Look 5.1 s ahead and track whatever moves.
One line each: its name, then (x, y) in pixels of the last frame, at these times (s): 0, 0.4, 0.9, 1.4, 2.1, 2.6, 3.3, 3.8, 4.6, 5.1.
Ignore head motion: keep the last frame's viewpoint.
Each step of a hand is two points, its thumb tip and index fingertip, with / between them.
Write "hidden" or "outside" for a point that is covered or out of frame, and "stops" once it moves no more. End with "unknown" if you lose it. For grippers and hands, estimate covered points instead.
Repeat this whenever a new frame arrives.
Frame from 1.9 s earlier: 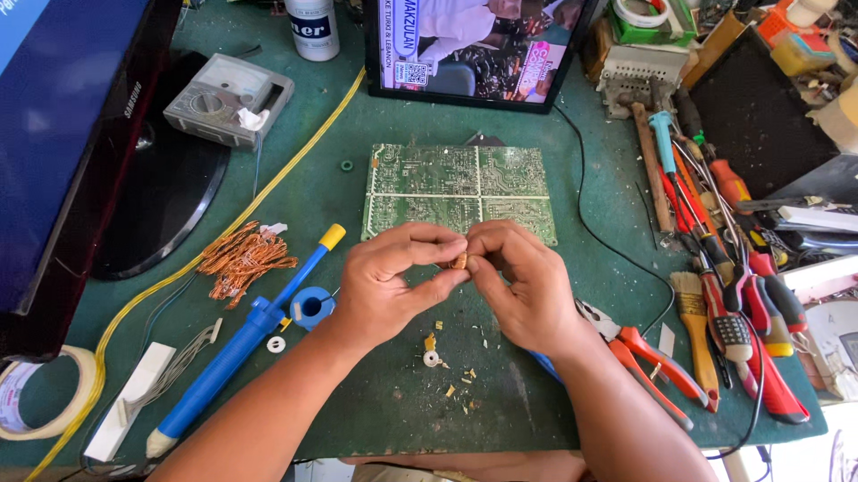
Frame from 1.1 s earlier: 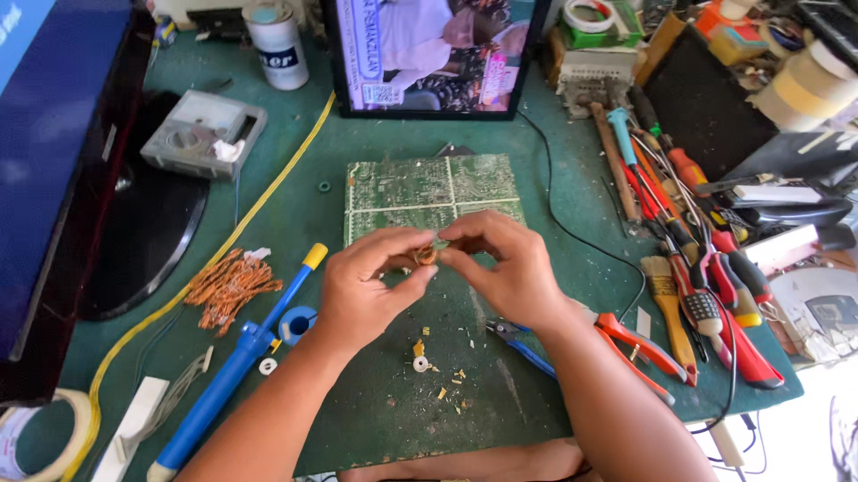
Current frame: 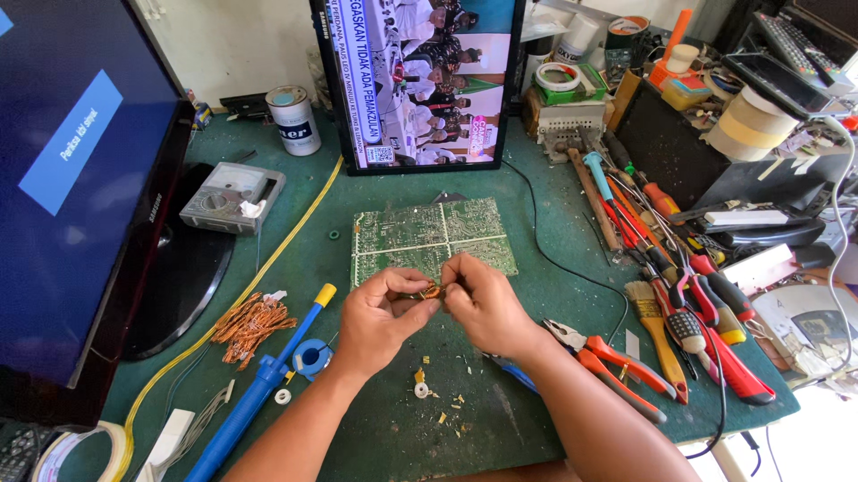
left hand: (435, 308)/(424, 290) (430, 304)/(417, 290) (426, 307)/(431, 287) (428, 300)/(423, 282) (423, 302)/(420, 276) (427, 304)/(422, 277) (425, 305)/(417, 281) (427, 302)/(415, 274) (421, 303)/(407, 274) (421, 313)/(407, 288)
right hand: (451, 290)/(447, 289) (437, 291)/(439, 285) (451, 290)/(440, 302) (436, 304)/(434, 300) (438, 286)/(440, 288) (438, 289)/(438, 293) (439, 290)/(436, 293) (435, 284)/(438, 283) (439, 292)/(435, 292) (438, 293)/(439, 289)

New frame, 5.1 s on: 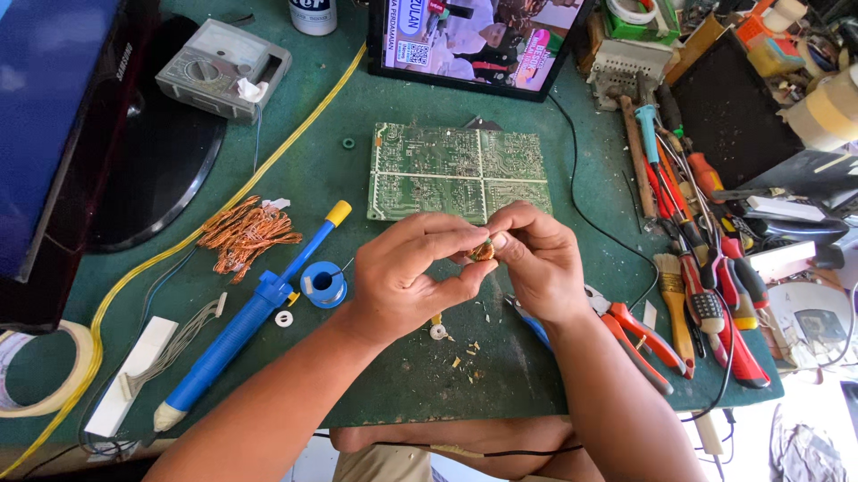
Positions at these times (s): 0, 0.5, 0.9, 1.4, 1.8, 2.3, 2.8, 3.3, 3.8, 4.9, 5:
small copper-wound toroid coil: (481, 250) (485, 251) (488, 254) (477, 243) (474, 246) (475, 238) (456, 222) (466, 307) (478, 412) (489, 441) (485, 441)
red and black needle-nose pliers: (717, 258) (717, 258) (717, 258) (717, 258) (717, 258) (717, 258) (717, 258) (717, 258) hidden (600, 478) outside
left hand: (491, 262)/(487, 232) (490, 260)/(487, 230) (492, 264)/(487, 236) (481, 248)/(480, 227) (487, 252)/(486, 228) (486, 258)/(472, 225) (457, 220)/(449, 216) (459, 220)/(445, 213) (473, 435)/(469, 395) (475, 449)/(471, 436) (472, 449)/(468, 436)
right hand: (491, 238)/(492, 234) (488, 252)/(482, 246) (492, 253)/(488, 251) (494, 255)/(503, 243) (488, 241)/(490, 239) (493, 250)/(492, 238) (595, 208)/(610, 175) (813, 371)/(812, 362) (709, 268)/(722, 261) outside outside

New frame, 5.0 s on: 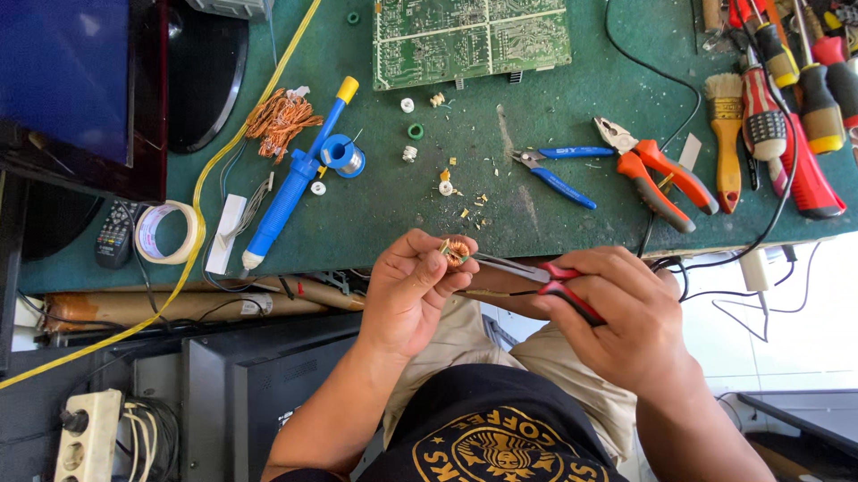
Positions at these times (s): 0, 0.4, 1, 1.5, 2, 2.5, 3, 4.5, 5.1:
small copper-wound toroid coil: (454, 252) (460, 245) (466, 248) (438, 245) (463, 261) (474, 249) (460, 260) (469, 303) (464, 295)
red and black needle-nose pliers: (550, 278) (546, 277) (544, 282) (568, 266) (535, 276) (548, 280) (530, 276) (513, 188) (513, 188)
left hand: (441, 257)/(441, 249) (455, 257)/(443, 249) (468, 261)/(469, 235) (431, 257)/(442, 232) (464, 274)/(463, 243) (471, 258)/(466, 237) (445, 257)/(457, 245) (463, 299)/(463, 279) (472, 314)/(460, 279)
right hand: (544, 296)/(563, 301) (541, 287)/(559, 295) (530, 297)/(564, 300) (554, 277)/(569, 276) (529, 286)/(549, 297) (545, 290)/(569, 311) (535, 271)/(553, 305) (490, 312)/(494, 292) (475, 318)/(481, 301)

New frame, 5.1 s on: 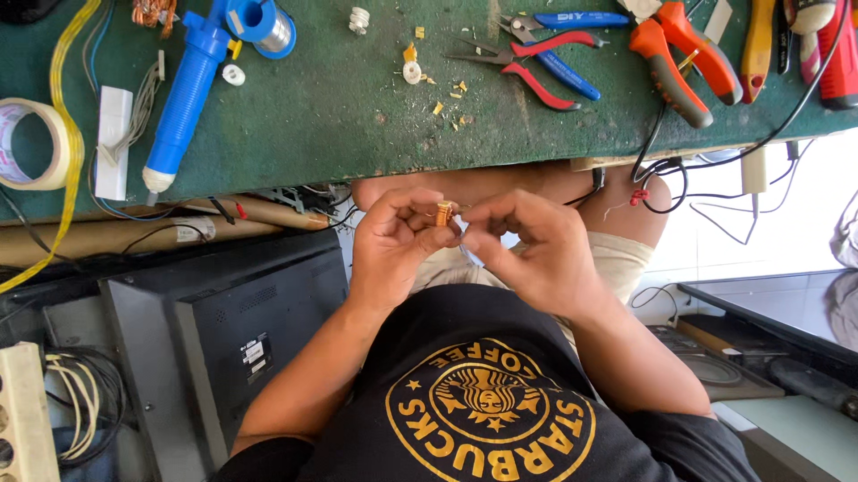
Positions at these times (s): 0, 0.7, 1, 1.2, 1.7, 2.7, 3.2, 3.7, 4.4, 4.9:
small copper-wound toroid coil: (444, 213) (453, 230) (457, 231) (456, 238) (453, 250) (425, 103) (426, 94) (424, 94) (403, 79) (421, 90)
left hand: (453, 234)/(438, 193) (458, 248)/(443, 211) (469, 253)/(450, 214) (469, 257)/(452, 221) (469, 263)/(454, 225) (448, 119)/(432, 89) (438, 111)/(432, 89) (437, 112)/(430, 85) (418, 98)/(403, 62) (431, 102)/(423, 68)
right hand: (460, 240)/(466, 219) (474, 232)/(468, 234) (468, 234)/(471, 230) (471, 236)/(476, 231) (474, 245)/(461, 244) (463, 118)/(444, 99) (460, 77)/(461, 89) (462, 79)/(462, 85) (470, 80)/(487, 76) (434, 93)/(442, 83)

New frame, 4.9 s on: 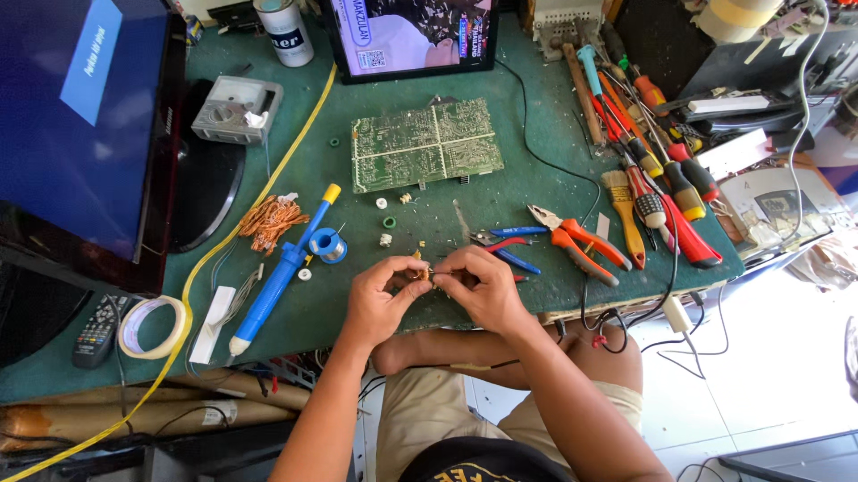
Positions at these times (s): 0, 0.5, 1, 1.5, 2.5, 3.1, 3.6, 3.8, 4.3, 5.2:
left hand: (430, 281)/(424, 263) (431, 284)/(425, 267) (431, 289)/(423, 270) (432, 287)/(420, 267) (433, 280)/(426, 259) (431, 285)/(425, 267) (432, 283)/(426, 265) (429, 286)/(427, 270) (431, 289)/(431, 276) (427, 292)/(425, 280)
right hand: (432, 276)/(436, 270) (438, 276)/(440, 272) (434, 285)/(435, 281) (435, 277)/(436, 274) (435, 269)/(436, 266) (443, 270)/(445, 271) (438, 273)/(434, 273) (434, 277)/(432, 280) (439, 287)/(440, 290) (448, 273)/(446, 273)

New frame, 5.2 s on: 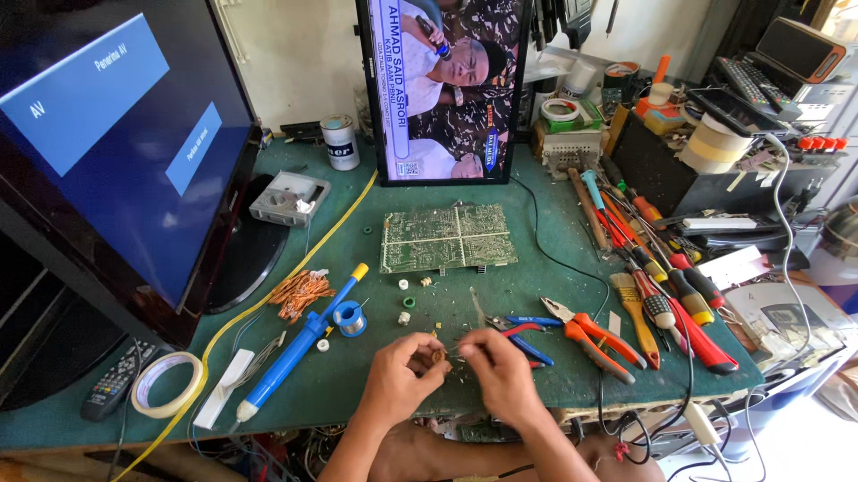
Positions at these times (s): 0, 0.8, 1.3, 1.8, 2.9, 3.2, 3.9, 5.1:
right hand: (466, 347)/(463, 348) (455, 359)/(457, 361) (456, 363)/(459, 362) (463, 348)/(467, 343) (463, 343)/(467, 341) (480, 336)/(477, 346) (467, 346)/(466, 349) (456, 359)/(458, 361)

